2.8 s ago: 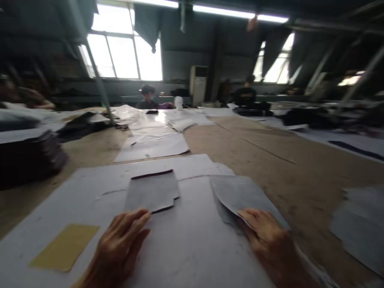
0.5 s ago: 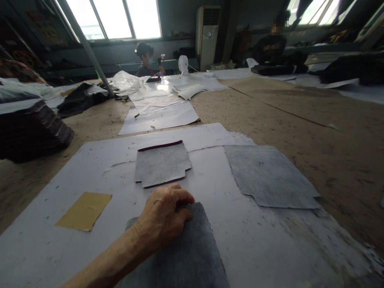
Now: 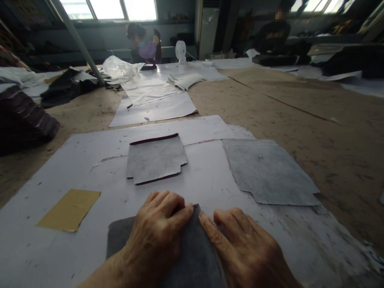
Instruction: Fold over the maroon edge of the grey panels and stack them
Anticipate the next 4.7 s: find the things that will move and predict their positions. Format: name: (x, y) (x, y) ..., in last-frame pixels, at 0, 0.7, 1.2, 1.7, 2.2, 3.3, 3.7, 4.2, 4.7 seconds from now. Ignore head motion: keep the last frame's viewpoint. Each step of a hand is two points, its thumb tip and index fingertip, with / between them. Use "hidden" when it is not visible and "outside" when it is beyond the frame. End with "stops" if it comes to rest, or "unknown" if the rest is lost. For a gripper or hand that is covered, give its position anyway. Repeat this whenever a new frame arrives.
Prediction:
grey panel with maroon edge: (183, 256) (183, 260) (178, 264) (174, 266) (177, 261) (155, 268) (147, 267) (150, 268) (146, 265)
left hand: (183, 211)/(196, 208) (191, 224)/(199, 214) (182, 227)/(194, 214) (157, 228)/(172, 218) (159, 230)/(172, 221) (132, 235)/(149, 228) (124, 231)/(142, 223) (114, 231)/(130, 233) (110, 233)/(129, 234)
right hand: (223, 240)/(201, 217) (225, 238)/(206, 218) (219, 230)/(199, 209) (218, 235)/(198, 213) (225, 207)/(210, 202) (179, 233)/(168, 219) (158, 234)/(150, 228) (159, 236)/(141, 228) (144, 232)/(133, 229)

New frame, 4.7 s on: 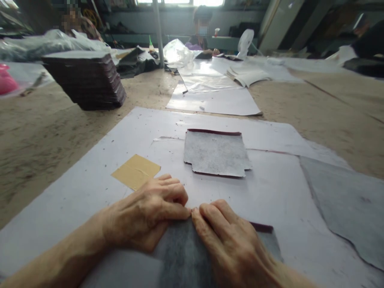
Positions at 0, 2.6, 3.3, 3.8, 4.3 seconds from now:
grey panel with maroon edge: (201, 260) (232, 210) (217, 155) (223, 156) (223, 156)
grey panel with maroon edge: (351, 210) (351, 210) (351, 210) (351, 210) (368, 216)
left hand: (174, 212)/(189, 221) (191, 181)/(183, 195) (195, 126)/(194, 130) unknown
right hand: (210, 229)/(191, 217) (291, 203)/(292, 220) (240, 133)/(238, 136) (319, 183)/(316, 179) outside/(353, 230)

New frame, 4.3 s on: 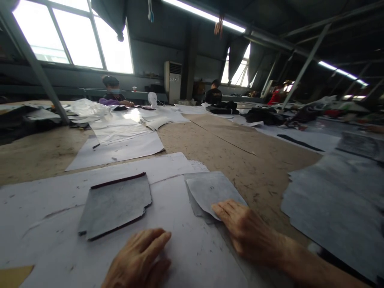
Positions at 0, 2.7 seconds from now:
grey panel with maroon edge: (216, 194) outside
left hand: (167, 260)/(172, 235) (155, 263)/(165, 256)
right hand: (233, 228)/(211, 209) outside

